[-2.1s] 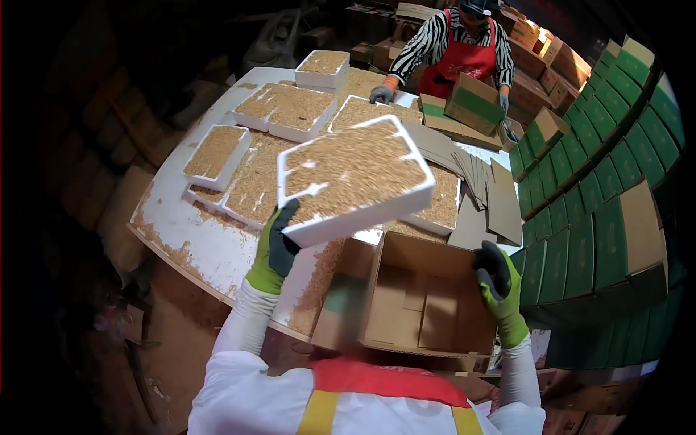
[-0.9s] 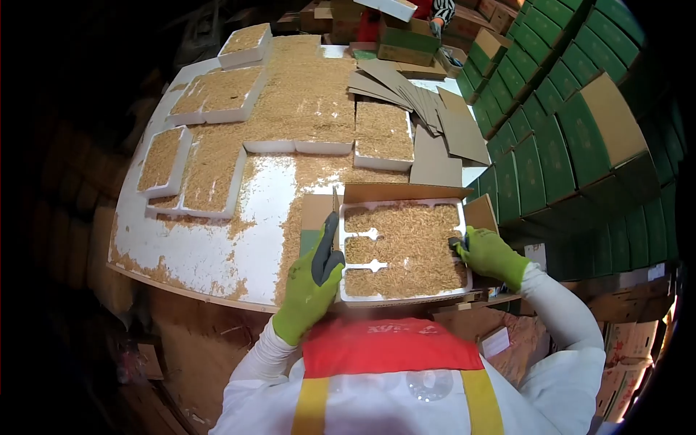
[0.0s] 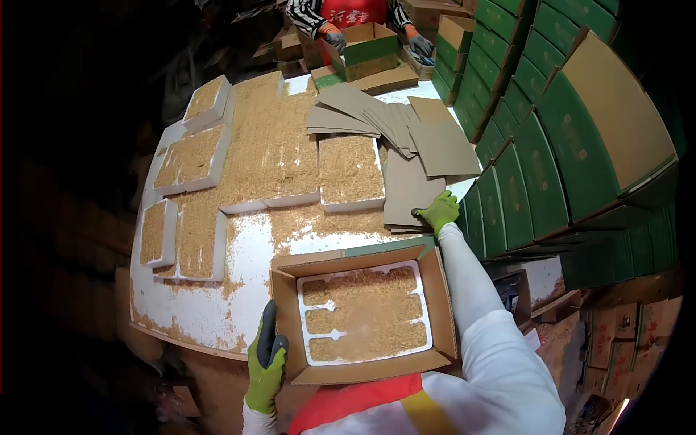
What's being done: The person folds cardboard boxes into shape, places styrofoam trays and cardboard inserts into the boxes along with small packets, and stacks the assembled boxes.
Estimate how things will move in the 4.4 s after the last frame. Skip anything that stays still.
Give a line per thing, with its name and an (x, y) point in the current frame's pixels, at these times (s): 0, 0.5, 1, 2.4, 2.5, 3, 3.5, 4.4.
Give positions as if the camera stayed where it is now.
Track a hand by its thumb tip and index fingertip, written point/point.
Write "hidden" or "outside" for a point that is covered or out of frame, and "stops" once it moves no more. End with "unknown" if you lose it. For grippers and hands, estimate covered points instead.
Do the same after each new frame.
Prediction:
green and brown cardboard box: (363, 313) (365, 314) (365, 314) (365, 314) (365, 314) (365, 314) (365, 314) (572, 95)
cardboard insert sheet: (413, 194) (411, 188) (385, 192) (350, 256) (366, 280) (352, 326) (341, 348) hidden
small colorful packet: hidden hidden hidden (509, 313) (450, 315) (502, 298) hidden hidden
left hand: (285, 338)/(270, 304) (257, 286)/(254, 261) (320, 216)/(323, 201) (273, 306)/(261, 274) (280, 322)/(272, 296) (316, 375)/(322, 364) (255, 375)/(255, 348) (397, 150)/(451, 108)
right hand: (416, 210)/(448, 194) (446, 192)/(460, 177) (404, 210)/(391, 188) (517, 301)/(512, 297) (467, 315)/(465, 300) (510, 303)/(517, 301) (476, 312)/(484, 292) unknown

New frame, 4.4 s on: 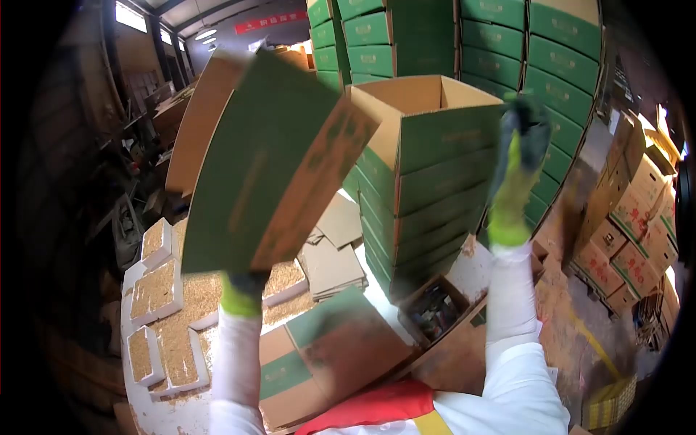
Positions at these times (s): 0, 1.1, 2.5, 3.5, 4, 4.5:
green and brown cardboard box: (272, 169) (372, 108) stops
green and brown cardboard box: (326, 353) (320, 356) (259, 364) (262, 349) (277, 355) (276, 363)
left hand: (238, 224)/(260, 198) (283, 412)/(256, 406) (292, 419)/(276, 380) (264, 355)/(230, 331) (262, 369)/(230, 344) (240, 392)/(229, 383)
right hand: (503, 118)/(518, 99) (377, 355)/(397, 328) (240, 316)/(244, 302) (288, 270)/(279, 245) (364, 300)/(361, 296) (309, 308)/(302, 301)

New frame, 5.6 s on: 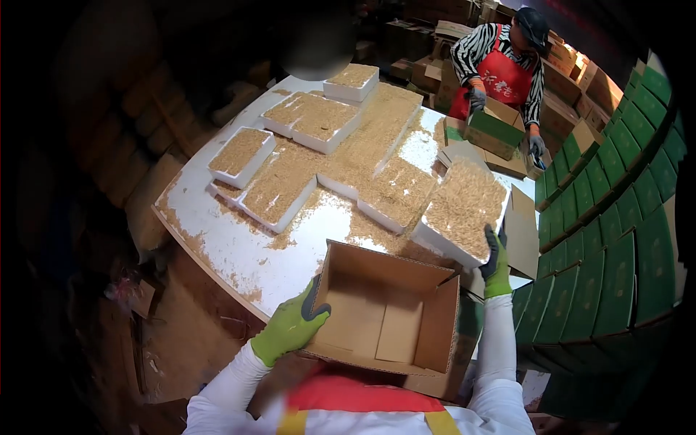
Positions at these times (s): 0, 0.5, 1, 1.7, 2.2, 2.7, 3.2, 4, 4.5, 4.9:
green and brown cardboard box: (385, 310) (363, 311) (386, 321) (398, 312) (393, 322) (391, 319) (397, 324) stops
white styrofoam tray of sawdust: (464, 211) (419, 304) (387, 307) (392, 318) (391, 325) (391, 325) (391, 325) (391, 325) (391, 325) hidden
cardboard insert sheet: (488, 262) (488, 262) (488, 262) (488, 262) (488, 262) (473, 255) (454, 243) (451, 278) (457, 273) (391, 328)
left hand: (326, 312)/(315, 279) (328, 287)/(332, 273) (319, 283)/(332, 268) (332, 280)/(338, 268) (322, 308)/(322, 298) (325, 301)/(322, 288) (410, 285)/(441, 253) (393, 296)/(423, 285) (393, 300)/(417, 291) (356, 356)/(373, 348)
right hand: (482, 236)/(492, 223) (491, 293)/(484, 260) (423, 284)/(421, 268) (428, 343)/(429, 318) (483, 278)/(479, 261) (474, 268)/(506, 257) (479, 263)/(485, 249) (486, 377)/(498, 374) (437, 364)/(450, 350) (483, 355)/(487, 348)

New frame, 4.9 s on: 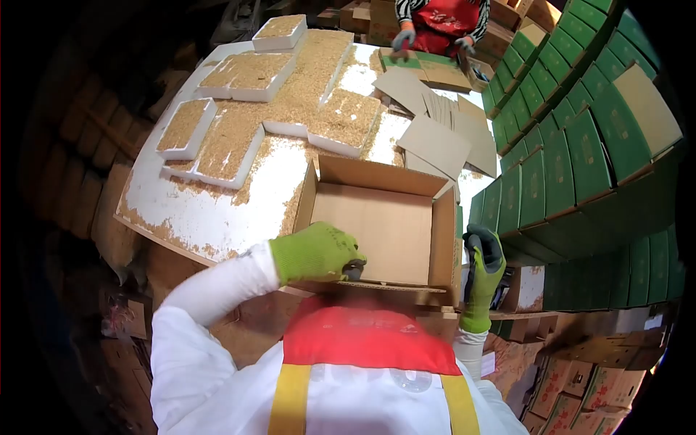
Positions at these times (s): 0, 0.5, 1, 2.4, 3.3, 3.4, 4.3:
green and brown cardboard box: (376, 231) (370, 225) (552, 21) (673, 150) (668, 125) stops
green and brown cardboard box: (455, 244) (455, 244) (455, 244) (455, 244) (378, 241) (376, 241) (329, 234)
left hand: (346, 270)/(360, 257) (335, 239)/(324, 211) (494, 7)/(516, 19) unknown
right hand: (473, 240)/(474, 232) (398, 239)/(430, 219) unknown

